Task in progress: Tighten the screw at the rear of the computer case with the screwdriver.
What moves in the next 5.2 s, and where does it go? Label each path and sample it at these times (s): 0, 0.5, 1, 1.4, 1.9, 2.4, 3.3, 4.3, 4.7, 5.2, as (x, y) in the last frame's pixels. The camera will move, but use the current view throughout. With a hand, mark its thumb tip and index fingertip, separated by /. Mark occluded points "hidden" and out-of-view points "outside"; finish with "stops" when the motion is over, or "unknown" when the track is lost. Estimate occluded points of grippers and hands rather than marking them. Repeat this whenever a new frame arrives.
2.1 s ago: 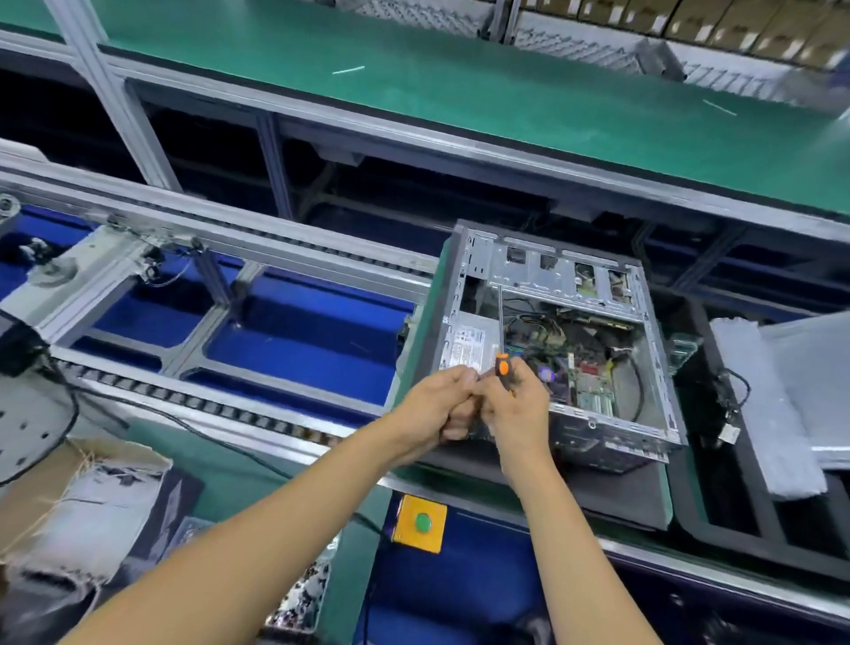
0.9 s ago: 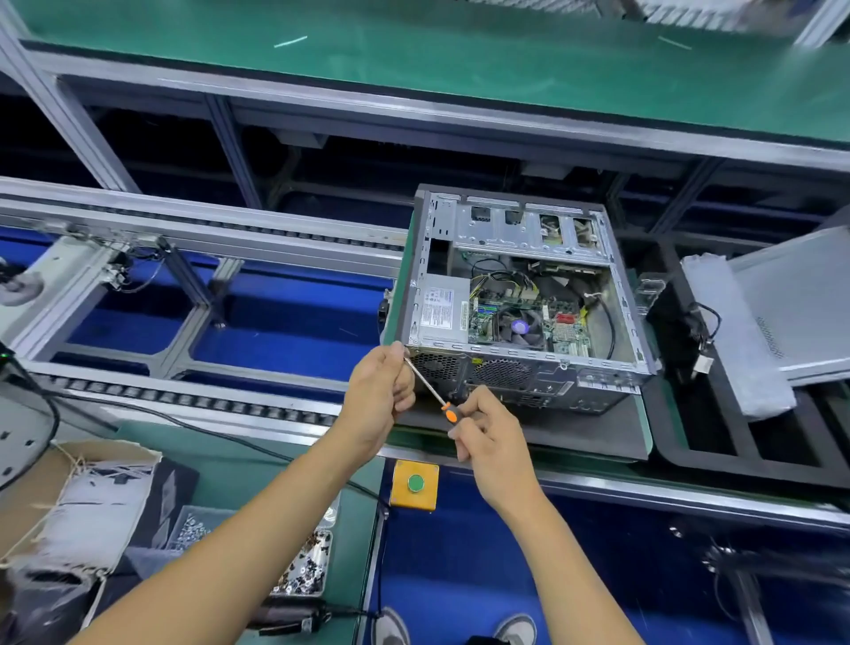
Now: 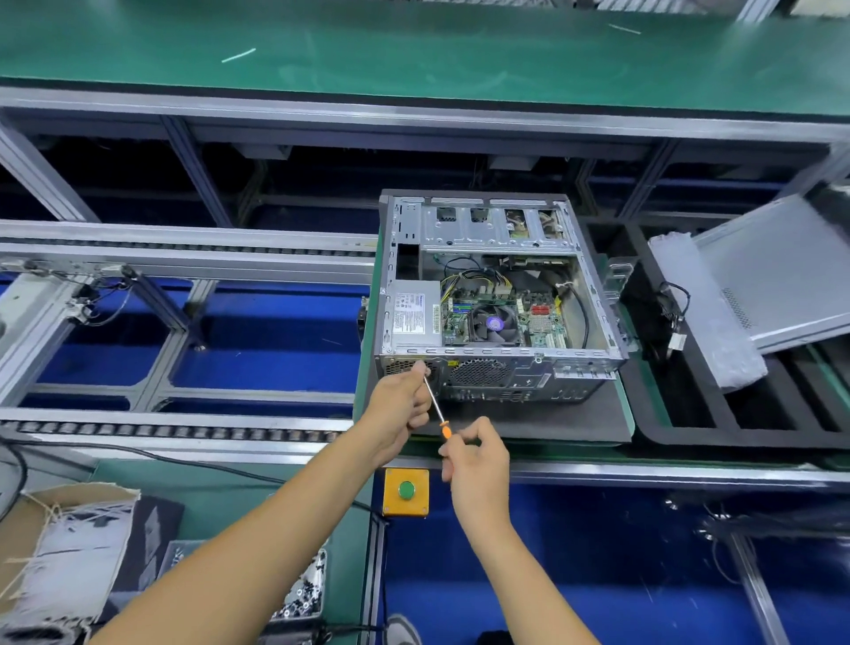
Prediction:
orange and black screwdriver: (445, 427) (442, 420) (433, 392) (437, 378) (415, 390) (424, 399) (449, 421) (447, 419) (442, 421) (440, 422)
small silver screw: (424, 374) hidden hidden hidden (365, 331) (379, 343) (435, 370) (438, 367) (437, 367) hidden
left hand: (421, 365)/(418, 388) (418, 361)/(418, 385) (421, 380)/(438, 402) (427, 372)/(444, 399) (358, 322)/(377, 333) (374, 338)/(389, 348) (431, 365)/(439, 384) (432, 364)/(446, 375) (432, 368)/(451, 381) (434, 368)/(451, 390)
right hand: (454, 444)/(456, 454) (441, 432)/(439, 434) (428, 413)/(416, 385) (439, 406)/(417, 378) (433, 408)/(429, 406) (435, 422)/(437, 419) (450, 443)/(451, 449) (449, 434)/(447, 446) (438, 439)/(427, 439) (435, 432)/(419, 445)

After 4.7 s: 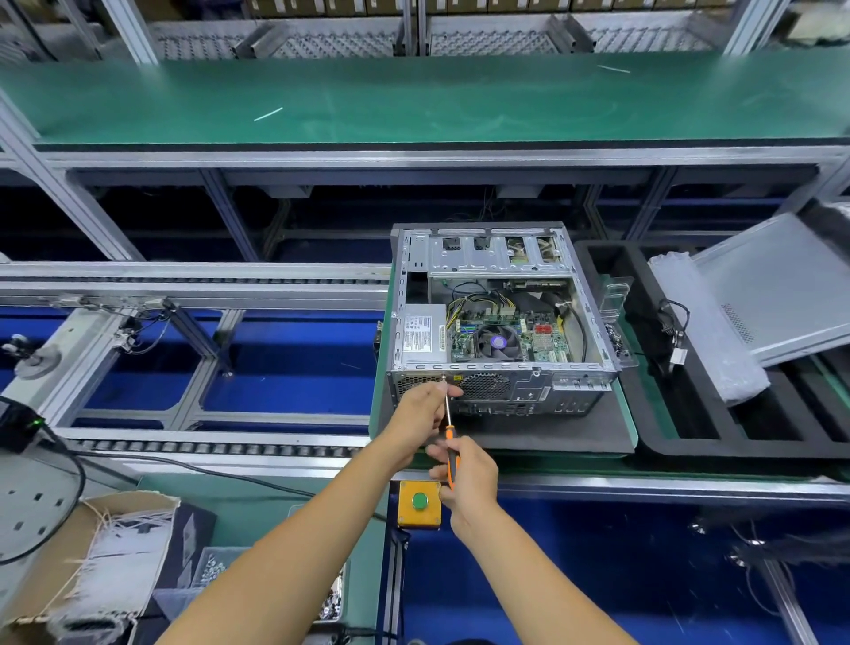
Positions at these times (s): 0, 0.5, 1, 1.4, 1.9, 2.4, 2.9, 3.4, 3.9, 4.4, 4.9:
right hand: (445, 448)/(435, 447) (442, 441)/(428, 453) (437, 446)/(421, 454) (447, 442)/(440, 447) (451, 442)/(451, 451) (458, 439)/(463, 448) (452, 439)/(440, 444) stops

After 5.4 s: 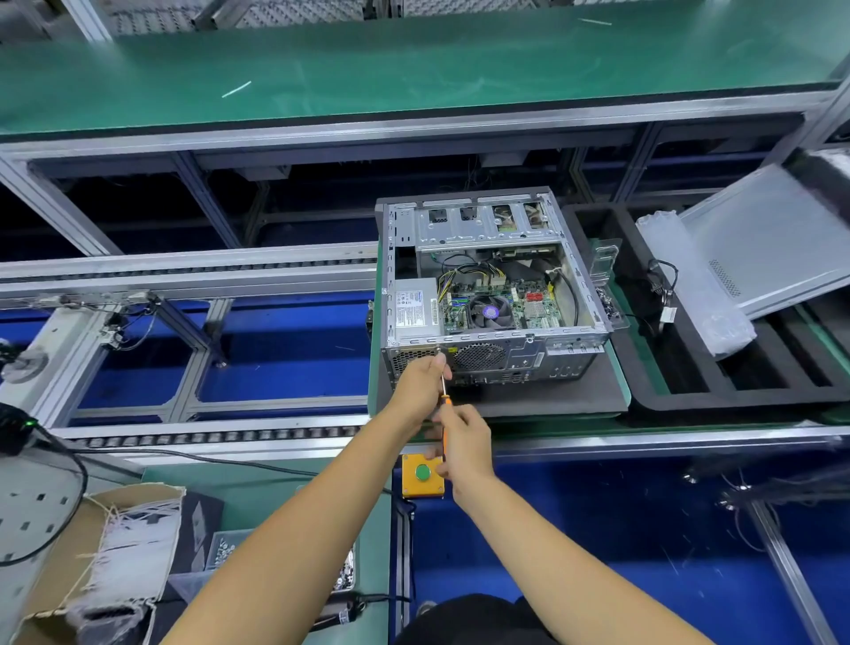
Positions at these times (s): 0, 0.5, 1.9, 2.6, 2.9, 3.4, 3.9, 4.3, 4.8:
right hand: (442, 414)/(440, 422) (444, 415)/(452, 422) (443, 411)/(444, 418) (456, 418)/(463, 425) (444, 418)/(460, 420) (449, 416)/(459, 422) (451, 423)/(458, 430) (446, 421)/(456, 426) (450, 416)/(458, 417)

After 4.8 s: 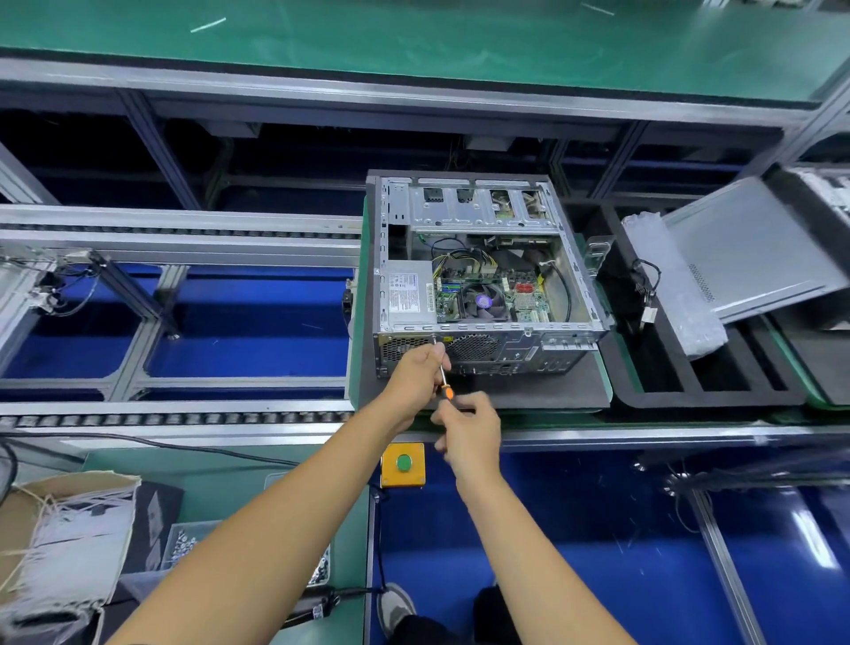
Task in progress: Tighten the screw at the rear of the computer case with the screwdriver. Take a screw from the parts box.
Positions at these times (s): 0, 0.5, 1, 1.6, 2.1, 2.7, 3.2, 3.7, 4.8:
orange and black screwdriver: (446, 390) (449, 391) (445, 391) (457, 425) (531, 422) (675, 362) (663, 357) (655, 370) (650, 386)
left hand: (437, 343)/(446, 370) (428, 351)/(445, 371) (411, 381)/(416, 386) (403, 391)/(415, 394) (502, 380)/(505, 401) (653, 316)/(646, 327) (599, 301)/(605, 305) (597, 352)/(596, 340) (601, 344)/(608, 353)
right hand: (444, 408)/(454, 410) (442, 404)/(437, 407) (439, 403)/(436, 410) (459, 445)/(466, 450) (531, 442)/(543, 449) (672, 383)/(690, 384) (664, 374)/(677, 376) (656, 387)/(673, 388) (659, 404)/(676, 398)

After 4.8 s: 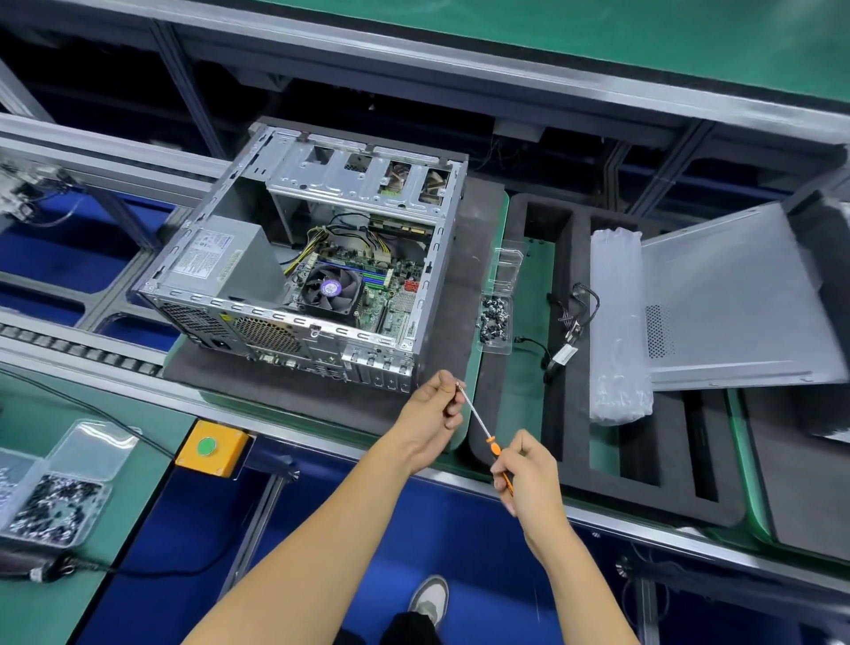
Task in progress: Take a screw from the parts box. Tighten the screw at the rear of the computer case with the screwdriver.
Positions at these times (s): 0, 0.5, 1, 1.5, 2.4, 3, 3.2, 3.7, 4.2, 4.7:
orange and black screwdriver: (493, 443) (490, 448) (432, 465) (282, 468) (185, 404) (182, 419) (182, 418) (187, 402) (180, 398) (178, 396)
small silver screw: (458, 386) (455, 395) (391, 420) (250, 428) (191, 349) (192, 366) (193, 366) (194, 357) (194, 348) (195, 339)
left hand: (452, 373)/(458, 387) (454, 382)/(456, 403) (388, 410)/(389, 433) (249, 415)/(253, 428) (186, 337)/(208, 348) (194, 355)/(197, 376) (191, 355)/(196, 379) (198, 339)/(187, 368) (193, 335)/(189, 364) (194, 340)/(202, 360)
right hand: (500, 469)/(514, 468) (499, 465)/(515, 476) (440, 470)/(458, 484) (293, 482)/(304, 485) (186, 421)/(183, 434) (178, 435)/(171, 446) (178, 436)/(172, 445) (185, 417)/(179, 429) (174, 413)/(165, 424) (163, 408)/(169, 415)

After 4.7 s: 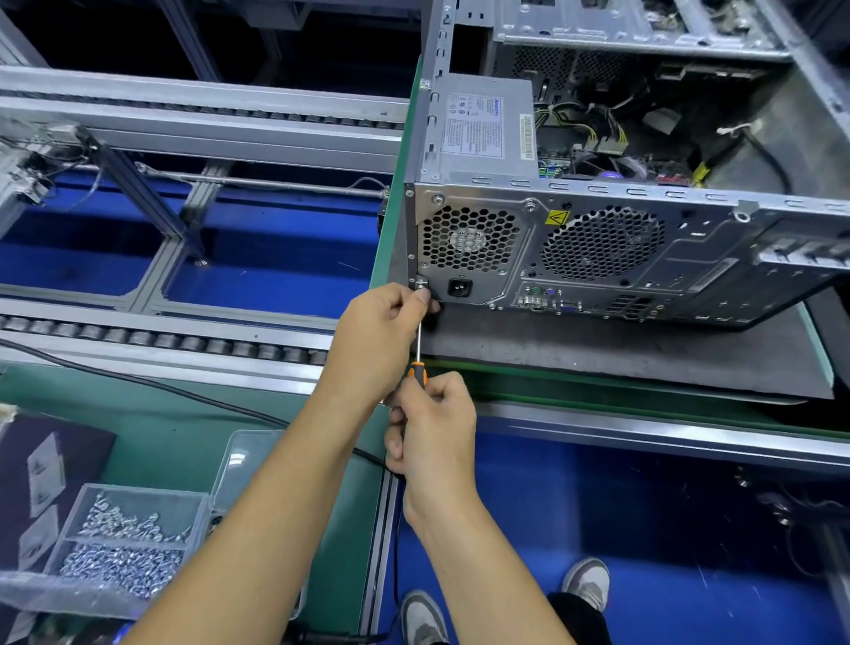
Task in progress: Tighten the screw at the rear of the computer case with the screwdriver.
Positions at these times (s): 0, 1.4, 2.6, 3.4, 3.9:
left hand: (422, 285)/(431, 315) (432, 295)/(429, 332) (428, 305)/(433, 343) (432, 299)/(428, 346) (430, 305)/(428, 349)
right hand: (397, 392)/(415, 400) (416, 384)/(408, 397) (405, 386)/(393, 395) (410, 410)/(431, 419) (411, 395)/(430, 405)

